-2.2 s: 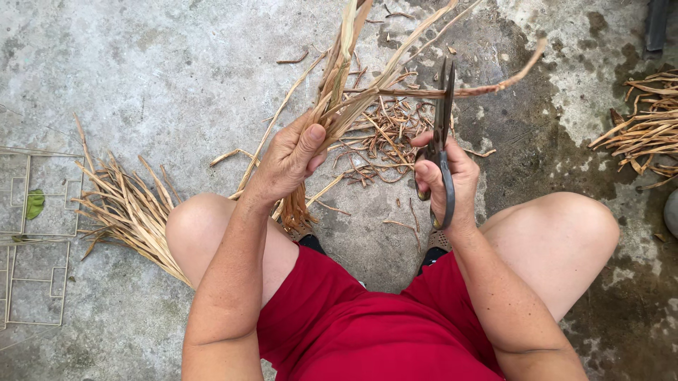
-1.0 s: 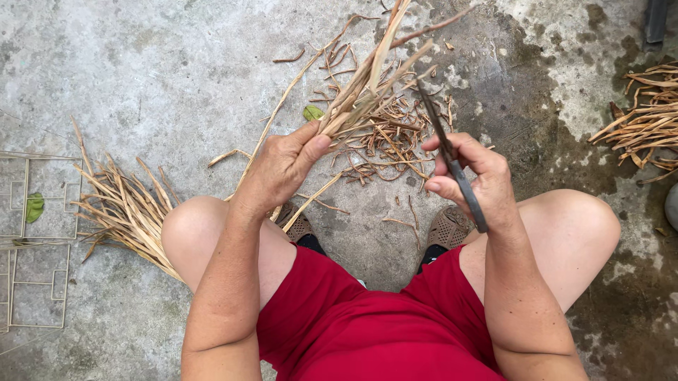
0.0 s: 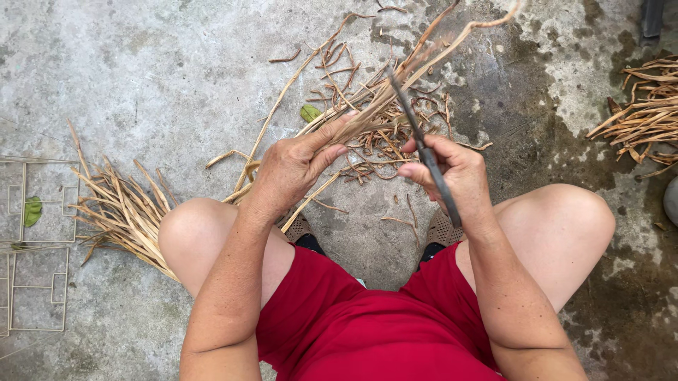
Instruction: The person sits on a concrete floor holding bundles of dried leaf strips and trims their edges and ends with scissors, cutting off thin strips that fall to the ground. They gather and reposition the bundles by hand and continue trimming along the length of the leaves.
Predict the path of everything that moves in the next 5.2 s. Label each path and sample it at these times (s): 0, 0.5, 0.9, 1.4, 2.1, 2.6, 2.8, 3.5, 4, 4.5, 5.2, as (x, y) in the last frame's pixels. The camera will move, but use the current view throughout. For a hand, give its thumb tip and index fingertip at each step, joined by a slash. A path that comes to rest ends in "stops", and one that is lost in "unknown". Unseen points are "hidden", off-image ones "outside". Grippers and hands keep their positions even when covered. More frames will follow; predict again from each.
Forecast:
large dark metal scissors: (422, 146) (464, 119) (469, 115) (438, 137) (441, 142) (434, 120) (452, 117) (366, 151) (505, 103) (444, 163) (431, 164)
bundle of dried leaf strips: (339, 135) (337, 136) (331, 130) (324, 134) (286, 118) (302, 129) (296, 124) (346, 150) (447, 127) (141, 238) (177, 255)
left hand: (345, 152)/(347, 115) (335, 159)/(339, 121) (336, 149)/(341, 109) (330, 145)/(340, 110) (297, 121)/(297, 94) (314, 136)/(315, 105) (302, 120)/(316, 112) (317, 90)/(348, 85) (430, 196)/(424, 163) (129, 210)/(135, 207) (207, 260)/(178, 274)
right hand: (401, 171)/(409, 151) (455, 133)/(444, 120) (450, 129)/(446, 125) (420, 167)/(424, 143) (425, 162)/(415, 141) (423, 137)/(410, 127) (432, 130)/(427, 123) (339, 181)/(353, 148) (473, 90)/(479, 86) (425, 139)/(422, 147) (409, 144)/(408, 130)

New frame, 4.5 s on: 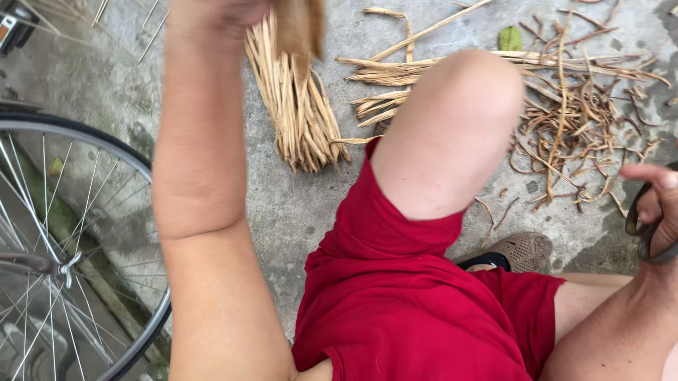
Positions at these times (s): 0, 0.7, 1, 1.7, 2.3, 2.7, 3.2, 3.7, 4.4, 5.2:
large dark metal scissors: (651, 217) (626, 203) (631, 177) (610, 185) (588, 186) (589, 183) (645, 163) (608, 156) (561, 184) outside
bundle of dried leaf strips: (299, 30) (285, 73) (287, 75) hidden hidden hidden hidden hidden hidden hidden
bundle of dried leaf strips: (413, 76) (413, 76) (413, 76) (461, 40) (483, 54) (507, 54) (604, 25) hidden outside outside
left hand: outside (307, 100)/(274, 90) (321, 117)/(271, 93) (400, 101)/(407, 81) (408, 116)/(408, 90) (428, 114)/(436, 100) (445, 51)/(462, 36) (612, 162)/(619, 156) (643, 159)/(669, 76) (614, 168)/(627, 128)
right hand: (665, 178)/(645, 182) (631, 166)/(643, 150) (610, 166)/(622, 154) (578, 190)/(596, 176) (560, 191)/(580, 177) (559, 190)/(582, 171) (593, 177)/(643, 151) (553, 164)/(621, 139) (534, 170)/(566, 153) (662, 217)/outside

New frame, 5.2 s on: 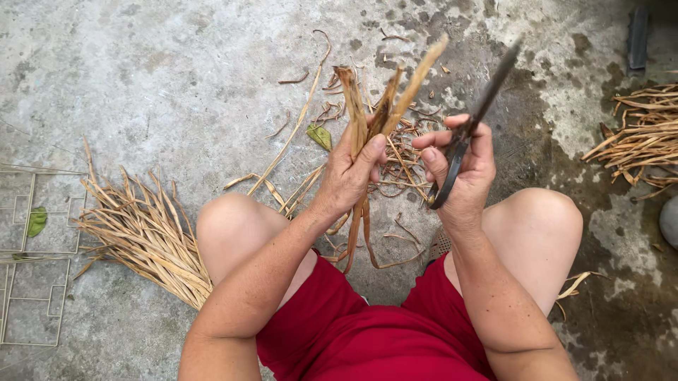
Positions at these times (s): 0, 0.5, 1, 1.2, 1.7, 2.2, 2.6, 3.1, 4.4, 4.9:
large dark metal scissors: (467, 129) (448, 138) (444, 143) (469, 133) (458, 128) (405, 152) (400, 153) (401, 152) (472, 120) (426, 156)
bundle of dried leaf strips: (362, 148) (333, 152) (325, 153) (331, 155) (370, 175) (367, 167) (365, 169) (365, 167) (378, 176) (337, 162)
left hand: (384, 143)/(374, 116) (365, 148)/(359, 132) (354, 149)/(350, 134) (356, 151)/(353, 140) (398, 174)/(398, 161) (382, 150)/(379, 141) (379, 151)/(372, 140) (381, 147)/(375, 138) (399, 171)/(402, 153) (363, 156)/(366, 144)
right hand: (427, 148)/(449, 122) (429, 171)/(435, 128) (425, 171)/(431, 146) (434, 152)/(445, 132) (417, 151)/(439, 122) (379, 185)/(404, 134) (371, 187)/(399, 139) (379, 176)/(390, 153) (427, 145)/(444, 121) (411, 183)/(413, 151)

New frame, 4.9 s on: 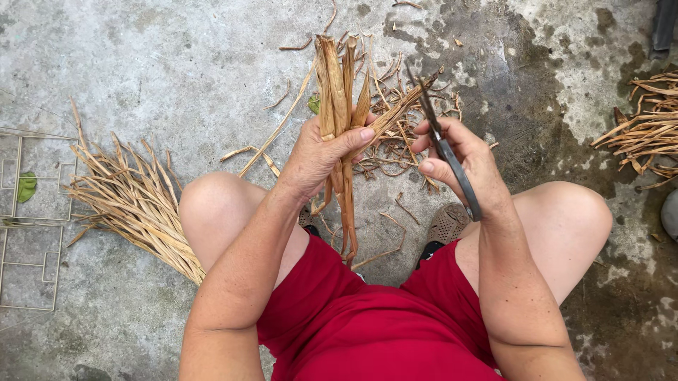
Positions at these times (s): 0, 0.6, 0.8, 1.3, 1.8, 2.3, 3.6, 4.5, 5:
large dark metal scissors: (436, 135) (438, 130) (441, 125) (415, 140) (423, 140) (477, 125) (416, 138) (419, 132) (459, 125)
bundle of dried leaf strips: (341, 138) (342, 137) (351, 140) (377, 150) (383, 152) (382, 154) (370, 153) stops
left hand: (370, 133)/(372, 120) (373, 131)/(371, 120) (367, 123)/(372, 113) (390, 129)/(398, 121) (399, 134)/(407, 128) (414, 156)/(407, 129) (386, 138)/(393, 123) (392, 133)/(397, 125) (398, 137)/(392, 119)
right hand: (419, 164)/(422, 129) (417, 147)/(421, 137) (410, 150)/(419, 122) (382, 161)/(406, 126) (396, 157)/(407, 140) (430, 137)/(451, 115) (383, 161)/(411, 115) (392, 155)/(405, 129) (412, 138)/(434, 115)

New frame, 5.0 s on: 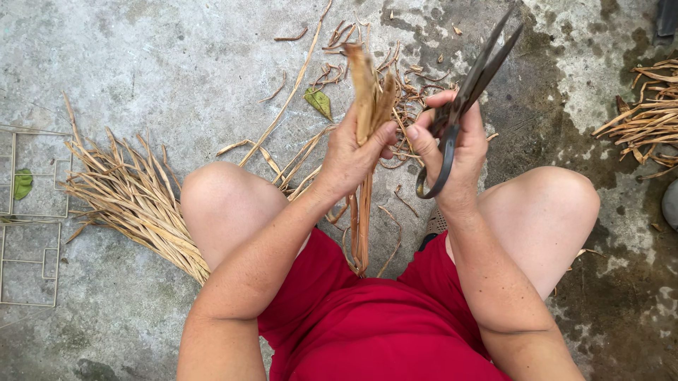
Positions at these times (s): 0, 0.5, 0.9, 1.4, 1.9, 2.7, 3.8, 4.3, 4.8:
large dark metal scissors: (456, 111) (465, 97) (422, 118) (408, 123) (412, 120) (436, 123) (466, 97) (463, 99) (408, 118)
bundle of dried leaf strips: (367, 138) (377, 150) (360, 138) (362, 138) (359, 139) (380, 141) (376, 145) (383, 148) (362, 132)
left hand: (394, 125)/(387, 107) (410, 145)/(410, 114) (387, 118)/(384, 104) (387, 118)/(385, 106) (388, 121)/(382, 110) (401, 137)/(382, 97) (409, 141)/(401, 124) (407, 139)/(407, 125) (373, 101)/(372, 92)
right hand: (408, 125)/(430, 102) (420, 116)/(440, 89) (392, 135)/(412, 94) (383, 143)/(396, 114) (387, 138)/(399, 114) (391, 138)/(423, 105) (418, 119)/(441, 89) (414, 123)/(441, 88) (378, 150)/(409, 95)

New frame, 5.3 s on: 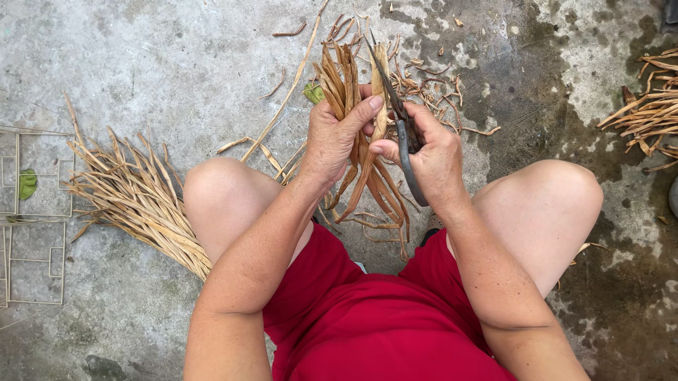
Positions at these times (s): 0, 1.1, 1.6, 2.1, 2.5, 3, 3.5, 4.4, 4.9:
large dark metal scissors: (400, 119) (527, 103) (439, 158) (381, 228) (397, 227) (436, 110) (435, 115) (464, 107) (471, 104)
bundle of dried leaf strips: (358, 132) (466, 97) (353, 90) (312, 110) (319, 142) (303, 133) (318, 158) (309, 157) (301, 159)
left hand: (374, 103)/(375, 94) (399, 109)/(416, 131) (349, 38)/(362, 25) (310, 8)/(321, 12) (349, 71)/(361, 72) (330, 54)/(361, 65) (370, 114)/(379, 119) (358, 124)/(372, 115) (348, 132)/(362, 120)
right hand: (371, 148)/(395, 106) (469, 88)/(514, 62) (380, 170)/(407, 140) (364, 234)/(354, 212) (389, 250)/(368, 210) (409, 151)/(428, 98) (406, 148)/(429, 100) (434, 131)/(446, 103) (448, 124)/(451, 104)

